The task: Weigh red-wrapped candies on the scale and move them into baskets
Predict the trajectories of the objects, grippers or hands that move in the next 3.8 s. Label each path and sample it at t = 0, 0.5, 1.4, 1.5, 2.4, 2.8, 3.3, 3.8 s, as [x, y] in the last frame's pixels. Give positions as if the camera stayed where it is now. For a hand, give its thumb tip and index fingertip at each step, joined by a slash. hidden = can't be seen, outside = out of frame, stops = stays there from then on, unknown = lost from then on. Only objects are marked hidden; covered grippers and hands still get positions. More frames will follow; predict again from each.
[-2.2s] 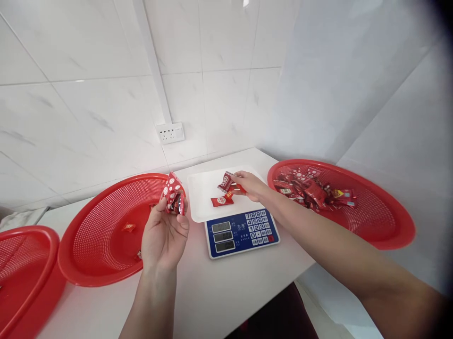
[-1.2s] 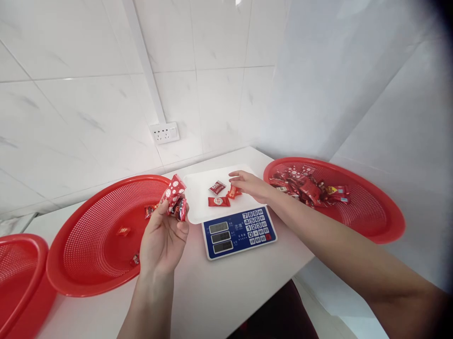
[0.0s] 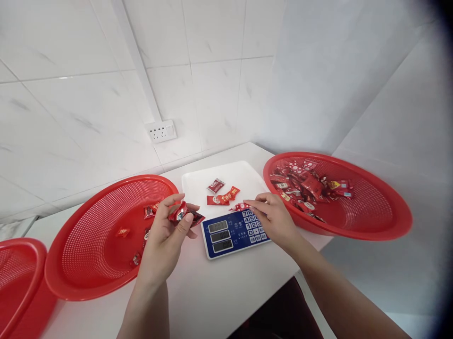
red candy with white polka dots: [241, 207] [237, 205] [230, 204] [229, 203] [236, 203] stops
red candy with black label: [185, 215] [186, 215] [184, 216] [184, 216] [219, 242] [217, 237] [218, 235] [220, 210]
left hand: [193, 212]/[185, 196] [195, 213]/[188, 198] [192, 214]/[187, 198] [192, 215]/[188, 199] [225, 248]/[218, 238] [218, 243]/[220, 239] [219, 239]/[226, 231] [199, 216]/[198, 211]
right hand: [254, 206]/[242, 203] [253, 209]/[237, 201] [228, 197]/[224, 198] [226, 196]/[223, 196] [222, 248]/[217, 242] [229, 237]/[224, 235] [230, 236]/[224, 232] [228, 208]/[221, 209]

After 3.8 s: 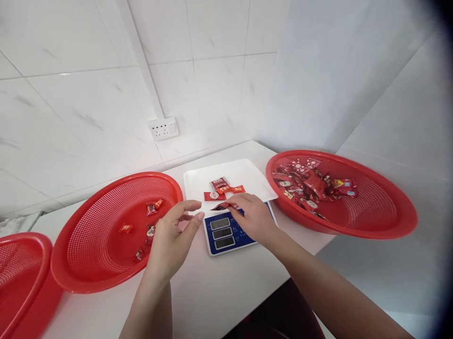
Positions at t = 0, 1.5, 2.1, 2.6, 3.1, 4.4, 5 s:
red candy with black label: [223, 206] [211, 201] stops
red candy with white printed label: hidden hidden hidden hidden hidden [166, 214] [156, 215]

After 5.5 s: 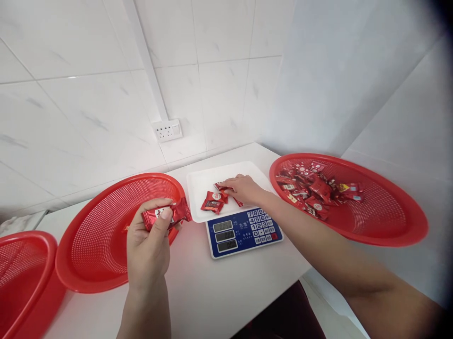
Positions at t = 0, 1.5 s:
red candy with white polka dots: [236, 198] [254, 197]
red candy with white printed label: [160, 216] [322, 246]
small dark red candy: [182, 211] [334, 250]
left hand: [168, 206]/[167, 203] [269, 248]/[272, 233]
right hand: [225, 190]/[217, 186] [307, 243]/[293, 221]

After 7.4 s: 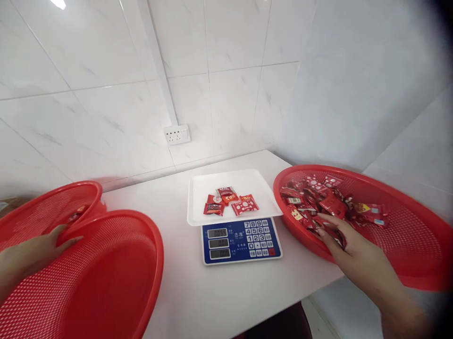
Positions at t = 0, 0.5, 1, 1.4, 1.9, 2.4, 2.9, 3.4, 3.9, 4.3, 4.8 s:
red plastic basket: hidden [128, 225] [129, 221] [129, 221] [129, 221] [129, 221] [129, 221] [129, 221] [129, 221] [131, 221] [132, 206]
maroon candy with silver edges: [226, 192] [226, 192] [226, 192] [226, 192] [226, 192] [227, 192] [179, 204] [132, 216] stops
flat red candy with round white logo: [217, 199] [217, 199] [217, 199] [216, 200] [191, 203] [142, 208] stops
orange-red candy with gold lettering: [231, 198] [231, 198] [231, 198] [231, 198] [231, 198] [232, 199] [165, 192] [124, 213] stops
red candy with white polka dots: [244, 205] [244, 205] [244, 205] [244, 205] [244, 205] [244, 205] [244, 205] [252, 202] [201, 187] [146, 211] [146, 211]
red candy with black label: [214, 208] [214, 208] [215, 208] [212, 204] [190, 211] [167, 219] [141, 228] stops
red candy with white printed label: [333, 234] [332, 232] [332, 231] [328, 232] [327, 233] [328, 234] [327, 233] [324, 234] [327, 235] [328, 233] [283, 208]
small dark red candy: [339, 240] [339, 239] [338, 239] [334, 239] [334, 239] [332, 241] [331, 240] [328, 239] [331, 240] [334, 238] [289, 211]
right hand: [319, 227]/[318, 217] [318, 229]/[318, 216] [320, 228]/[318, 217] [318, 227]/[315, 218] [317, 227]/[314, 216] [320, 230]/[315, 217] [320, 231]/[313, 217] [321, 232]/[312, 216] [317, 231]/[313, 217] [317, 230]/[313, 219] [270, 208]/[268, 195]

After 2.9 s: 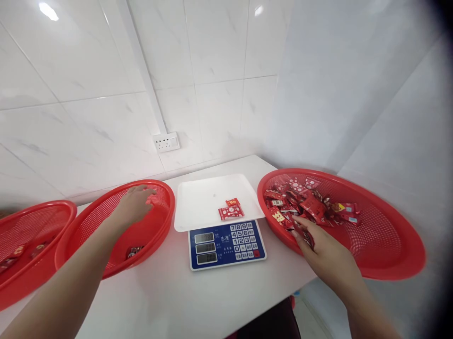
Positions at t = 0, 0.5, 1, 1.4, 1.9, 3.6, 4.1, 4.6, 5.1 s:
red plastic basket: [115, 230] [115, 230] [115, 230] [118, 230] [119, 214] stops
maroon candy with silver edges: [167, 211] [121, 224] stops
orange-red candy with gold lettering: [151, 200] [115, 217] stops
red candy with white polka dots: [231, 212] [238, 206] [189, 192] [137, 216] stops
red candy with white printed label: [304, 234] [302, 234] [305, 235] [306, 233] [262, 211] [211, 204] stops
small dark red candy: [309, 239] [307, 239] [310, 240] [312, 238] [268, 214] [221, 187] stops
left hand: [153, 199]/[158, 193] [242, 210]/[240, 199] [189, 196]/[193, 190] [152, 250]/[156, 233] [144, 233]/[144, 218] [180, 257]/[181, 252] unknown
right hand: [297, 231]/[292, 218] [297, 232]/[291, 218] [294, 231]/[292, 219] [294, 231]/[293, 220] [249, 212]/[248, 199] [302, 240]/[298, 213] [295, 236]/[293, 229] [300, 239]/[295, 225] [299, 245]/[288, 226]

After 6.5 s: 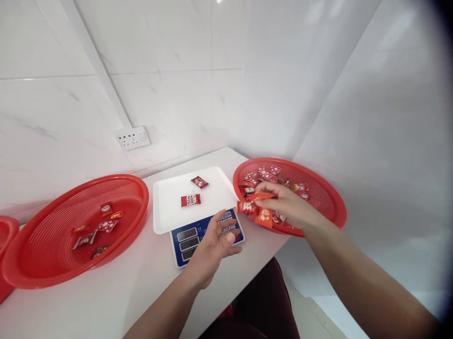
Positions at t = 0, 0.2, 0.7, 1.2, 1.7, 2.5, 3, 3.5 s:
bright orange-red wrapped candies: [264, 213] [231, 247] [205, 258] [199, 250] [189, 253] [195, 269] [199, 273] [212, 285]
bunch of dark red candies: [247, 205] [222, 240] [220, 236] [219, 242] [214, 244] [211, 195] [206, 193] [202, 194]
left hand: [229, 228]/[227, 211] [217, 221]/[232, 217] [208, 238]/[215, 232] [207, 239]/[211, 235] [197, 240]/[199, 240] [204, 256]/[206, 256] [210, 261]/[211, 261] [227, 282]/[230, 284]
right hand: [254, 203]/[257, 199] [226, 235]/[221, 233] [206, 230]/[202, 220] [203, 228]/[201, 227] [196, 236]/[197, 232] [212, 169]/[211, 172] [211, 193]/[207, 189] [221, 295]/[206, 274]

